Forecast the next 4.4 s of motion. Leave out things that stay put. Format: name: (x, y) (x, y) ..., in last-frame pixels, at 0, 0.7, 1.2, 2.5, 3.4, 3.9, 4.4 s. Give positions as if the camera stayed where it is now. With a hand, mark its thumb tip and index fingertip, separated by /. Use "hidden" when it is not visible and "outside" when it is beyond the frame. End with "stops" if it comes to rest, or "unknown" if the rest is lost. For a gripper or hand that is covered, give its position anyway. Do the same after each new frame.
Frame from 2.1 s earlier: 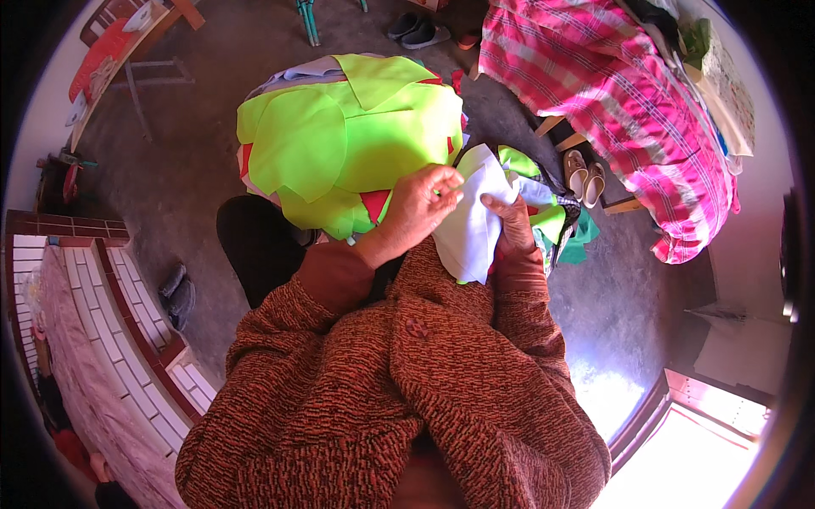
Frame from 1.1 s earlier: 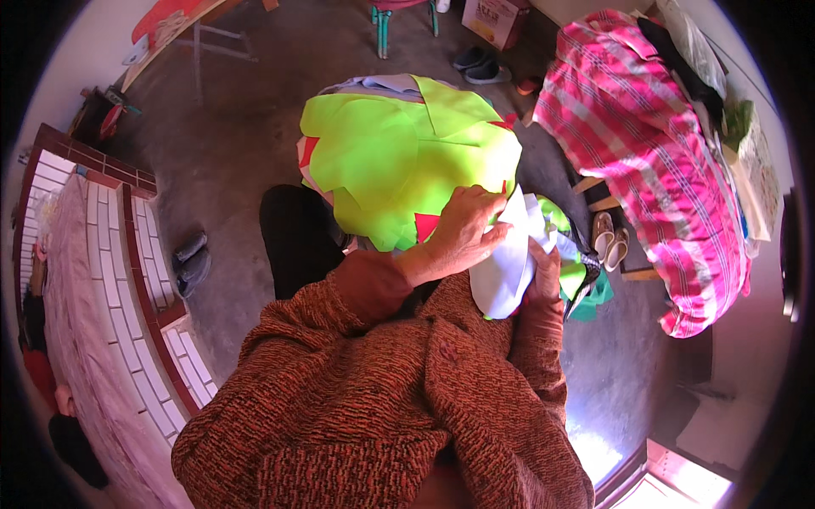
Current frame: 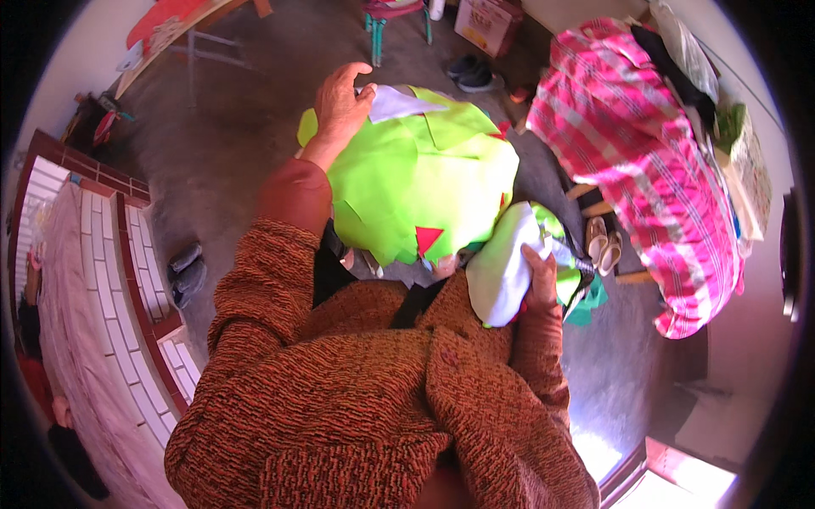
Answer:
bunch of colorful fabric scraps: (509, 261) (503, 266) (502, 277) (511, 273) (512, 268) (513, 267) (509, 272)
small white fabric piece: (397, 103) (382, 96) stops
large white fabric piece: (500, 267) (496, 267) (494, 279) (498, 276) (414, 144) (410, 141) (404, 145)
left hand: (371, 84)/(366, 68) (498, 205)/(508, 184) (506, 240)/(526, 219) (495, 259)/(497, 255) (362, 161)/(360, 155) (411, 166)/(411, 137) (415, 173)/(415, 138)

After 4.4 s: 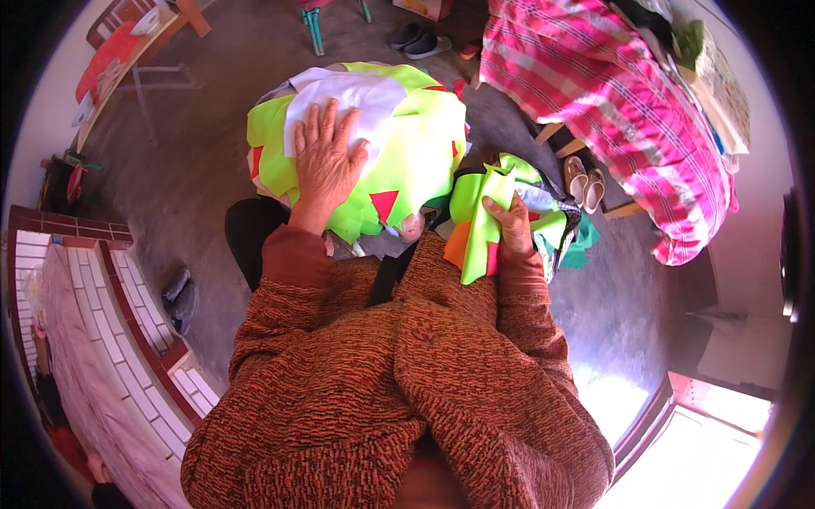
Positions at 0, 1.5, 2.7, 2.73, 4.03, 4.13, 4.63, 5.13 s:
bunch of colorful fabric scraps: (481, 224) (459, 225) (307, 240) (307, 244) (320, 274) stops
rounded red fabric piece: hidden hidden (450, 263) (450, 263) (377, 251) (379, 253) (382, 268) (392, 263)
oval neon green fabric piece: (483, 232) (470, 229) (315, 234) (314, 239) (323, 269) stops
left hand: (363, 145)/(355, 111) (411, 167)/(461, 168) (256, 209)/(316, 185) (257, 213)/(316, 191) (294, 234)/(346, 240) (295, 232)/(348, 241) (293, 237)/(341, 245) (295, 237)/(338, 241)
right hand: (487, 199)/(489, 182) (475, 182)/(472, 156) (453, 224)/(459, 200) (453, 226)/(460, 203) (394, 225)/(388, 223) (394, 232)/(390, 229) (393, 267)/(379, 247) (399, 259)/(399, 249)

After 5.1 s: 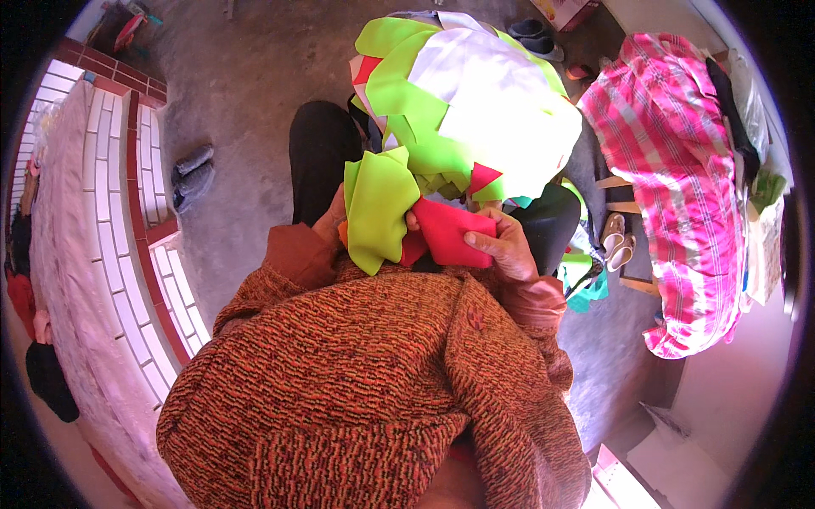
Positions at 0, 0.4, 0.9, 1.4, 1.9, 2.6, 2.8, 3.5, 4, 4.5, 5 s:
rounded red fabric piece: (453, 234) (534, 193) (488, 13) (484, 37) stops
oval neon green fabric piece: (381, 210) (386, 208) (384, 204) (380, 202) (379, 203) (383, 203) (399, 196) (396, 199) outside (417, 38) (420, 38)
angular neon green fabric piece: hidden hidden hidden hidden hidden (357, 179) (366, 174) (372, 172) (377, 178) stops
left hand: (367, 164)/(411, 188) (363, 160)/(416, 184) (370, 163)/(415, 188) (366, 164)/(410, 186) (368, 161)/(409, 177) (363, 160)/(408, 172) (360, 157)/(393, 158) (357, 152)/(395, 153) (356, 154)/(403, 159) stops
right hand: (467, 235)/(466, 224) (561, 180)/(552, 170) (520, 9)/(520, 6) (512, 48)/(516, 40) (514, 77)/(515, 63) (413, 194)/(418, 185) (434, 172)/(433, 168) (427, 216)/(410, 194) outside (454, 44)/(456, 24) (447, 138)/(443, 127)

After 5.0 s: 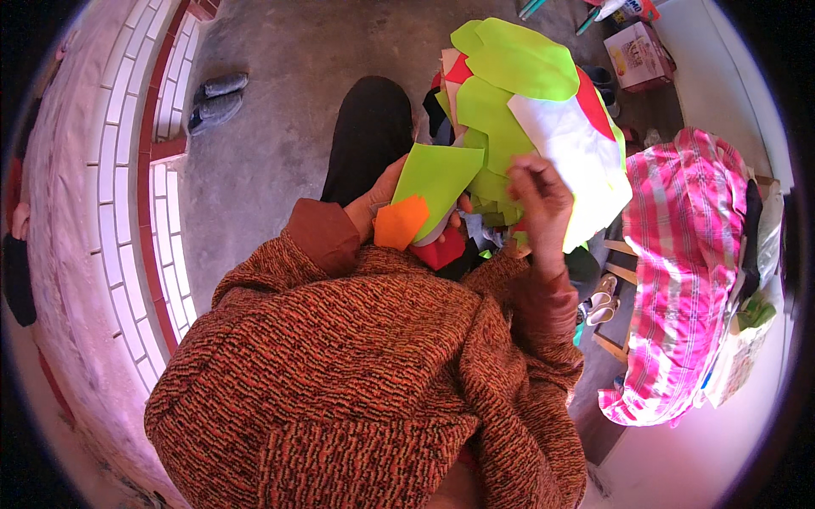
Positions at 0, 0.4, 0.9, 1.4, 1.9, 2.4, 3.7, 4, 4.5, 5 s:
bunch of colorful fabric scraps: (424, 204) (425, 209) (429, 211) (431, 213) (425, 218) (421, 221) (424, 218) (422, 218) (426, 216) (408, 209)
angular neon green fabric piece: (436, 182) (449, 196) (457, 197) (462, 201) (478, 214) (624, 237) (635, 167) (650, 179) hidden hidden
gray fabric piece: hidden hidden hidden hidden hidden (439, 202) (438, 201) (438, 202) (445, 201) (426, 191)
triangular red fabric piece: (438, 249) (440, 252) (440, 251) (439, 250) (443, 252) (440, 250) (439, 250) (438, 251) (447, 243) (441, 224)
left hand: (421, 145)/(470, 171) (433, 155)/(475, 183) (431, 157)/(468, 190) (426, 155)/(456, 181) (428, 152)/(461, 174) (427, 157)/(466, 187) (430, 158)/(468, 189) (430, 160)/(468, 190) (438, 160)/(469, 189) (407, 148)/(448, 171)
right hand: (518, 171)/(517, 158) (473, 189)/(469, 182) (475, 194)/(477, 192) (471, 201)/(478, 183) (481, 216)/(487, 186) (582, 202)/(593, 172) (598, 138)/(621, 128) (598, 133)/(610, 123) (578, 135)/(602, 118) (579, 131)/(599, 115)

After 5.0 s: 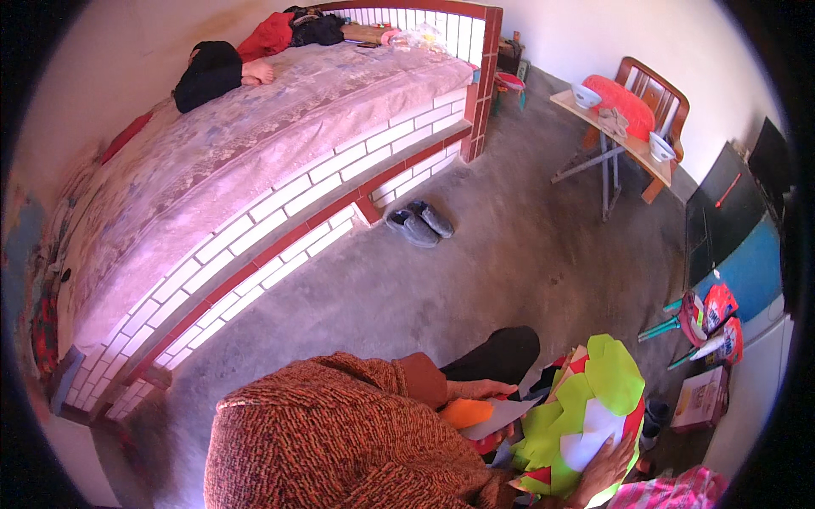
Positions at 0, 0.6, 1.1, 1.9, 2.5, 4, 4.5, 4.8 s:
gray fabric piece: (500, 416) (506, 412) (502, 417) (501, 434) (584, 464) stops
triangular red fabric piece: (490, 440) (477, 445) (476, 446) (469, 450) (488, 431) (480, 434) (485, 428) (493, 426)
right hand: (612, 441)/(632, 436) (610, 446)/(637, 438) (525, 430)/(550, 417) (519, 435)/(528, 434) (616, 469)/(617, 468) (473, 435)/(510, 411) (471, 431)/(492, 410) (465, 441)/(515, 408)

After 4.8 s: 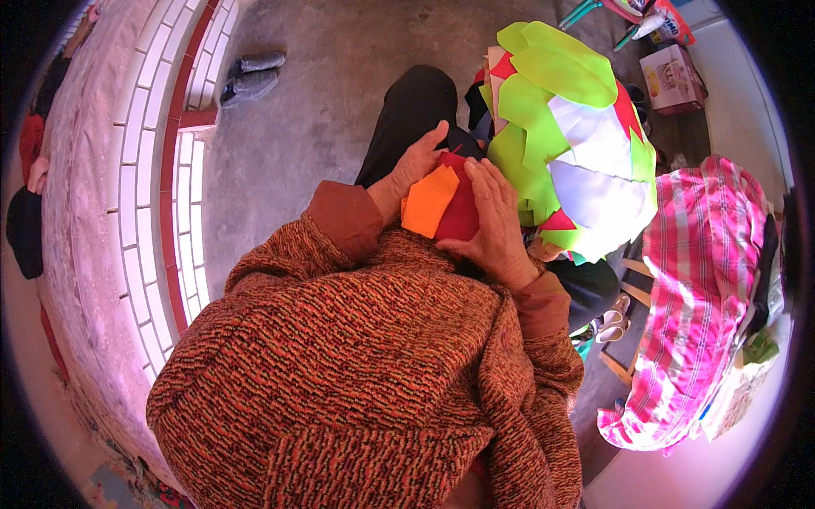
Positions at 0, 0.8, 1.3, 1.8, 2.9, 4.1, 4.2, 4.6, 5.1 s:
bunch of colorful fabric scraps: (441, 201) (439, 204) (459, 188) (456, 192) (444, 181) (443, 178) (443, 178) (443, 175) (447, 170)
triangular red fabric piece: (458, 204) (454, 210) (481, 196) (481, 200) (496, 185) (482, 177) (483, 177) (493, 190) (548, 37)
left hand: (440, 125)/(477, 149) (444, 130)/(474, 154) (446, 135)/(476, 151) (456, 154)/(477, 157) (468, 186)/(486, 170) (457, 181)/(473, 174) (458, 181)/(475, 173) (459, 179)/(475, 173) (460, 170)/(478, 168)
right hand: (443, 241)/(462, 168) (454, 238)/(458, 179) (484, 213)/(488, 191) (495, 198)/(498, 185) (498, 204)/(531, 173) (474, 208)/(476, 197) (474, 209)/(476, 199) (552, 212)/(561, 203) (622, 43)/(611, 33)

